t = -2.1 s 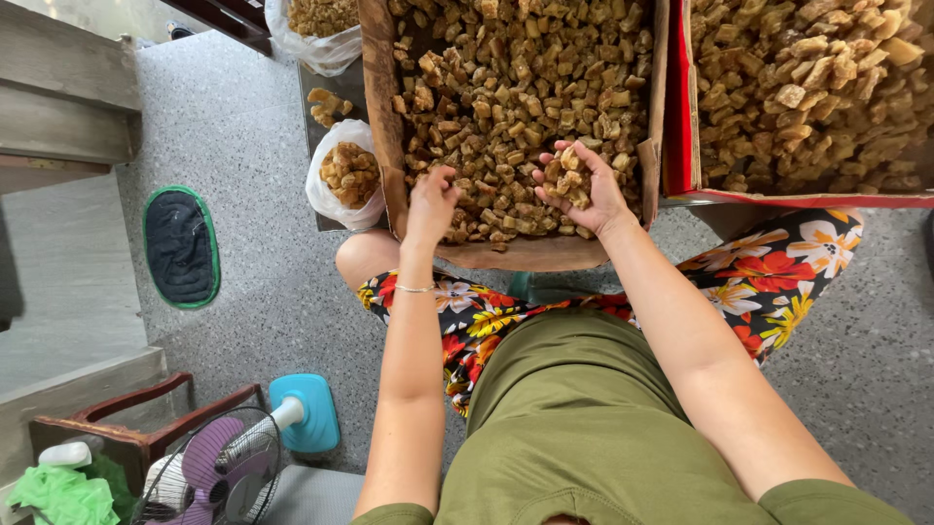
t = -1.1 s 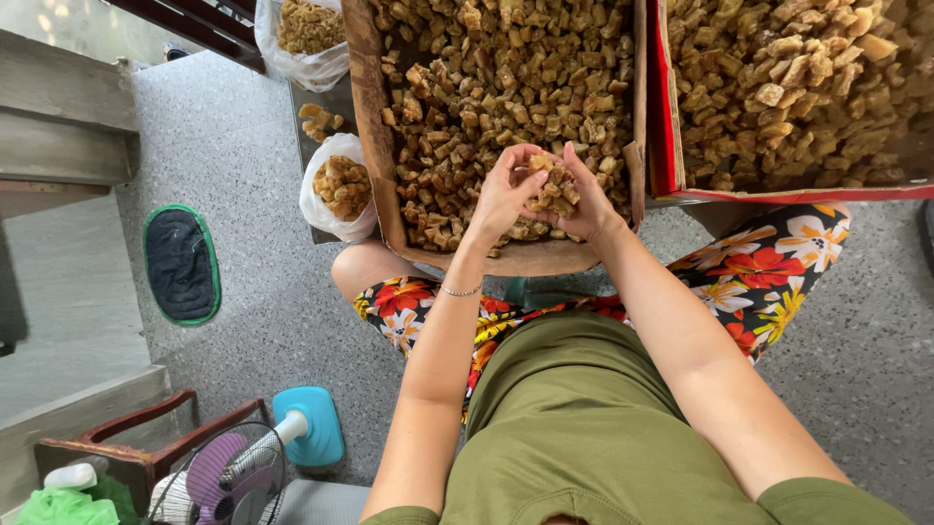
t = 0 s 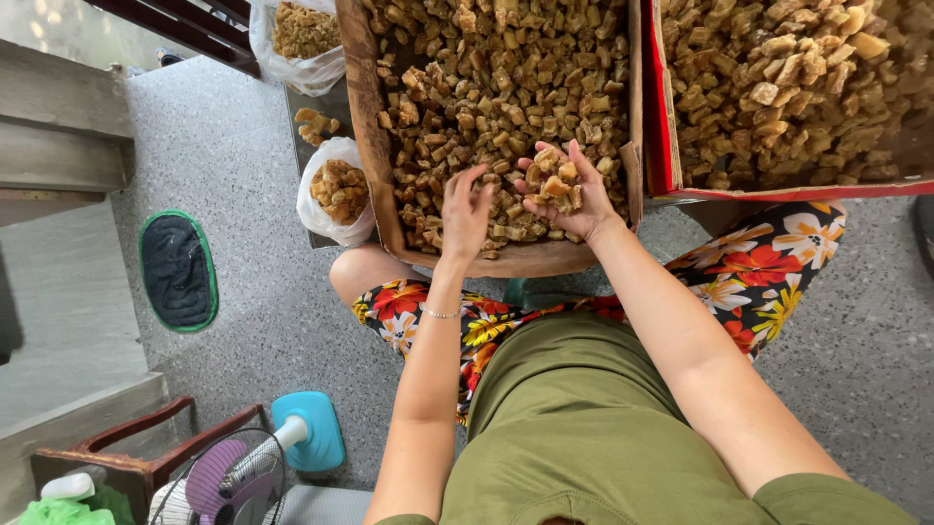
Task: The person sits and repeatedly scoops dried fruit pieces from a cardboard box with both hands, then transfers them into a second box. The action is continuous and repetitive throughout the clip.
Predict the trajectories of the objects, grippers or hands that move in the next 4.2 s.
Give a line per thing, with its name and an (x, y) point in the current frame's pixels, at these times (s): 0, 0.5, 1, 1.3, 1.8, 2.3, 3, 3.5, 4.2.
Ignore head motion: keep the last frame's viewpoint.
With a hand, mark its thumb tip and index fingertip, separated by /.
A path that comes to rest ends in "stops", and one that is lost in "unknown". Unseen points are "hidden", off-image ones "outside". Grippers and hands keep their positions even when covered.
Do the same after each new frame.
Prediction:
handful of dried fruit pieces: (553, 179) (745, 53) hidden hidden hidden hidden hidden hidden hidden
left hand: (490, 190)/(484, 167) (470, 216)/(460, 196) (439, 183)/(399, 159) (461, 183)/(425, 156) (478, 189)/(462, 171) (506, 157)/(516, 152) (515, 158)/(521, 139) (524, 175)/(529, 145) (533, 182)/(532, 154)
right hand: (578, 143)/(539, 144) (807, 12)/(770, 11) (878, 9)/(892, 2) (589, 123)/(589, 121) (556, 159)/(546, 156) (578, 141)/(531, 150) (578, 145)/(521, 162) (594, 143)/(533, 151) (586, 142)/(525, 161)

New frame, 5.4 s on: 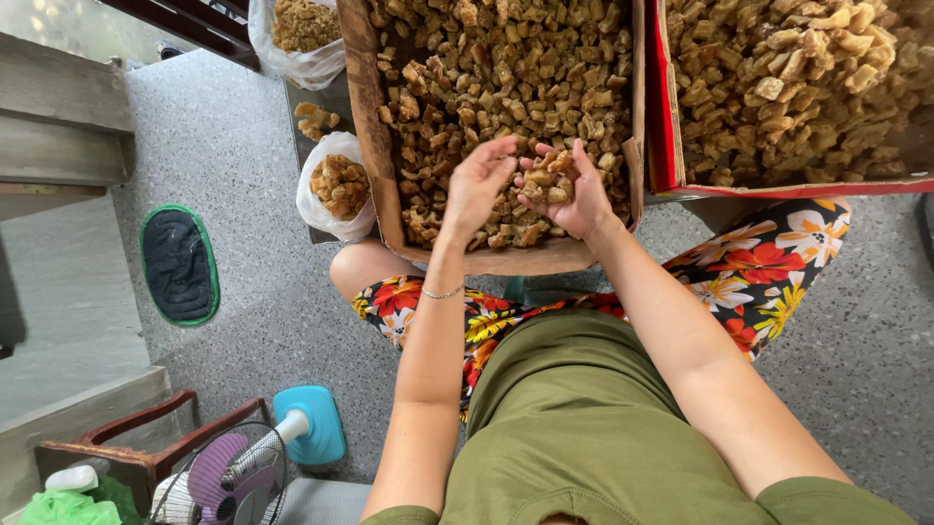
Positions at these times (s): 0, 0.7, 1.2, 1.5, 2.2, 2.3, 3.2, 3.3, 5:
handful of dried fruit pieces: (550, 179) (561, 172) (563, 175) (560, 175) (569, 176) (568, 175) (553, 172) (555, 170) hidden
left hand: (513, 162)/(514, 141) (483, 206)/(482, 186) (555, 190)/(562, 153) (545, 178)/(548, 154) (569, 197)/(571, 173) (573, 190)/(570, 172) (514, 187)/(526, 152) (514, 180)/(521, 144) (454, 216)/(423, 191)
right hand: (582, 141)/(541, 149) (596, 135)/(557, 137) (588, 137)/(541, 141) (589, 139)/(543, 141) (586, 140)/(540, 146) (584, 141)/(540, 147) (591, 138)/(543, 135) (592, 138)/(546, 133) (918, 48)/outside

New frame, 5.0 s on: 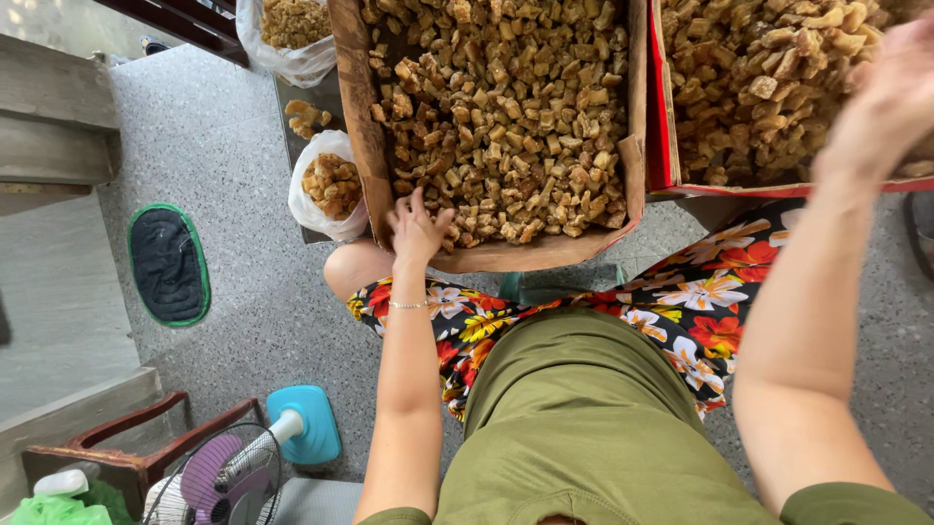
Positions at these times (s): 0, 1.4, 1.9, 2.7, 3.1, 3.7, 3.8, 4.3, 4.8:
handful of dried fruit pieces: hidden (549, 179) (552, 172) (530, 185) (523, 193) (512, 193) (513, 192) (541, 185) (560, 174)
left hand: (450, 218)/(418, 193) (488, 172)/(501, 170) (518, 187)/(505, 162) (498, 176)/(500, 159) (490, 174)/(505, 161) (488, 166)/(501, 185) (481, 167)/(501, 175) (538, 204)/(542, 168) (492, 187)/(495, 144)
right hand: (907, 48)/(924, 30) (598, 137)/(543, 133) (603, 137)/(549, 136) (532, 175)/(523, 171) (533, 178)/(518, 181) (520, 193)/(508, 183) (526, 188)/(512, 175) (578, 144)/(533, 149) (586, 140)/(551, 141)

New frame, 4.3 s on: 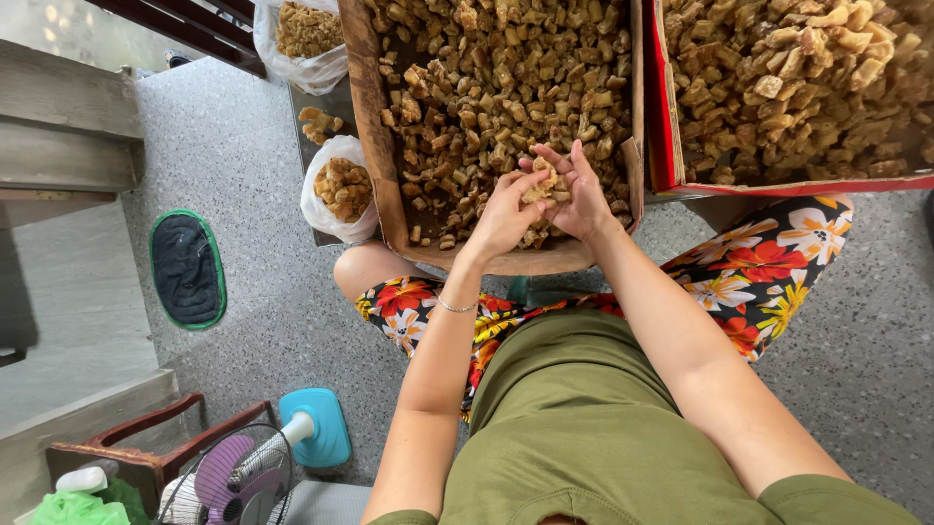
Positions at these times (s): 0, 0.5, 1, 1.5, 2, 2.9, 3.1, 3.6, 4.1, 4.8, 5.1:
handful of dried fruit pieces: (546, 184) (564, 173) (558, 178) (551, 185) (553, 186) (566, 175) (566, 175) (562, 174) (563, 177) (570, 168) (568, 170)
left hand: (542, 203)/(547, 167) (497, 186)/(499, 143) (494, 195)/(494, 180) (527, 173)/(535, 163) (535, 168)/(529, 133) (514, 235)/(502, 205) (501, 234)/(499, 207) (526, 222)/(522, 208) (556, 207)/(569, 169) (550, 228)/(530, 199) (551, 233)/(543, 207)
right hand: (583, 143)/(538, 148) (591, 138)/(556, 140) (585, 139)/(551, 142) (579, 143)/(532, 151) (583, 142)/(536, 150) (601, 137)/(568, 152) (601, 133)/(562, 153) (592, 136)/(554, 140) (588, 140)/(550, 141) (605, 133)/(568, 136) (606, 136)/(566, 137)

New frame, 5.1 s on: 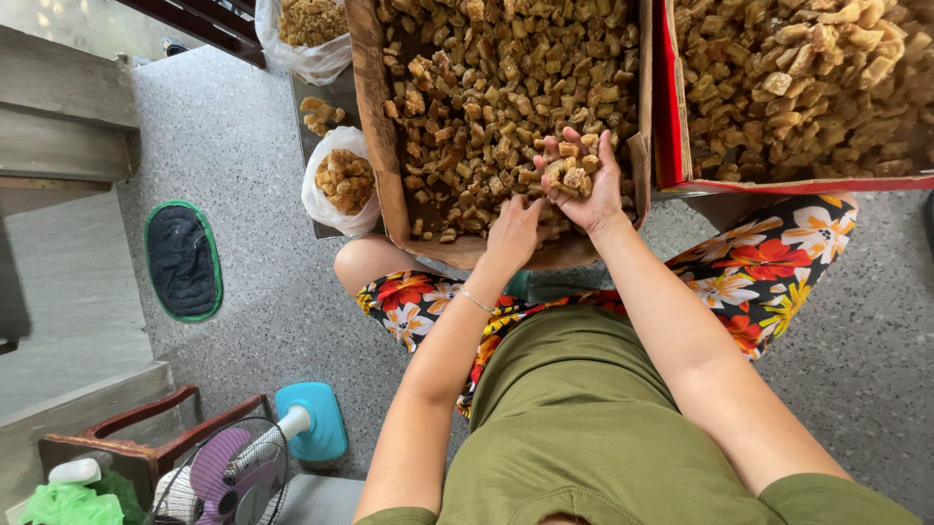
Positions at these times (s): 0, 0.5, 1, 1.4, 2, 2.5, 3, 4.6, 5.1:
handful of dried fruit pieces: (571, 168) (565, 170) (561, 172) (557, 173) (555, 176) (550, 176) (560, 172) (775, 16) hidden
left hand: (552, 231)/(544, 204) (509, 181)/(513, 160) (491, 142)/(503, 134) (493, 155)/(506, 142) (503, 149)/(507, 132) (515, 163)/(521, 129) (504, 170)/(509, 171) (554, 240)/(524, 183) (528, 231)/(525, 195)
right hand: (609, 133)/(570, 134) (599, 134)/(556, 130) (591, 133)/(551, 135) (593, 135)/(548, 135) (590, 137)/(545, 141) (584, 138)/(540, 143) (582, 141)/(545, 141) outside (699, 19)/(669, 27)

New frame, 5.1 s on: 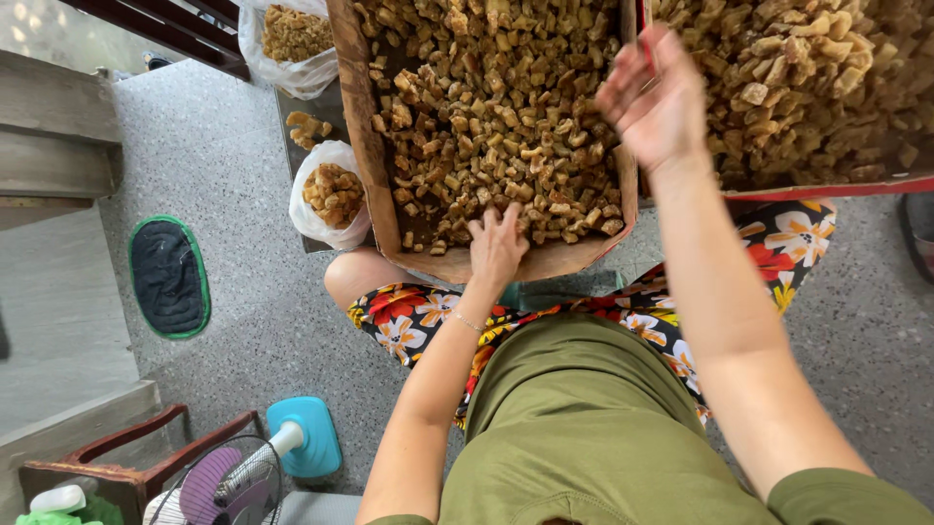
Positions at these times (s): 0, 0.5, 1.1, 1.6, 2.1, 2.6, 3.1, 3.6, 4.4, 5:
handful of dried fruit pieces: hidden (513, 184) (535, 190) (529, 195) (533, 195) (534, 193) (549, 175) (550, 174) (550, 178) (549, 188)
left hand: (518, 239)/(514, 204) (504, 199)/(508, 172) (515, 187)/(522, 157) (512, 178)/(511, 171) (502, 181)/(510, 170) (503, 187)/(504, 167) (479, 181)/(456, 147) (511, 205)/(483, 169) (484, 207)/(495, 186) (523, 158)/(542, 153)
right hand: (676, 33)/(647, 40) (556, 151)/(523, 157) (571, 146)/(520, 157) (537, 164)/(514, 176) (541, 168)/(520, 168) (545, 168)/(518, 159) (566, 159)/(547, 140) (578, 148)/(554, 139) (579, 143)/(551, 142) (577, 142)/(530, 152)

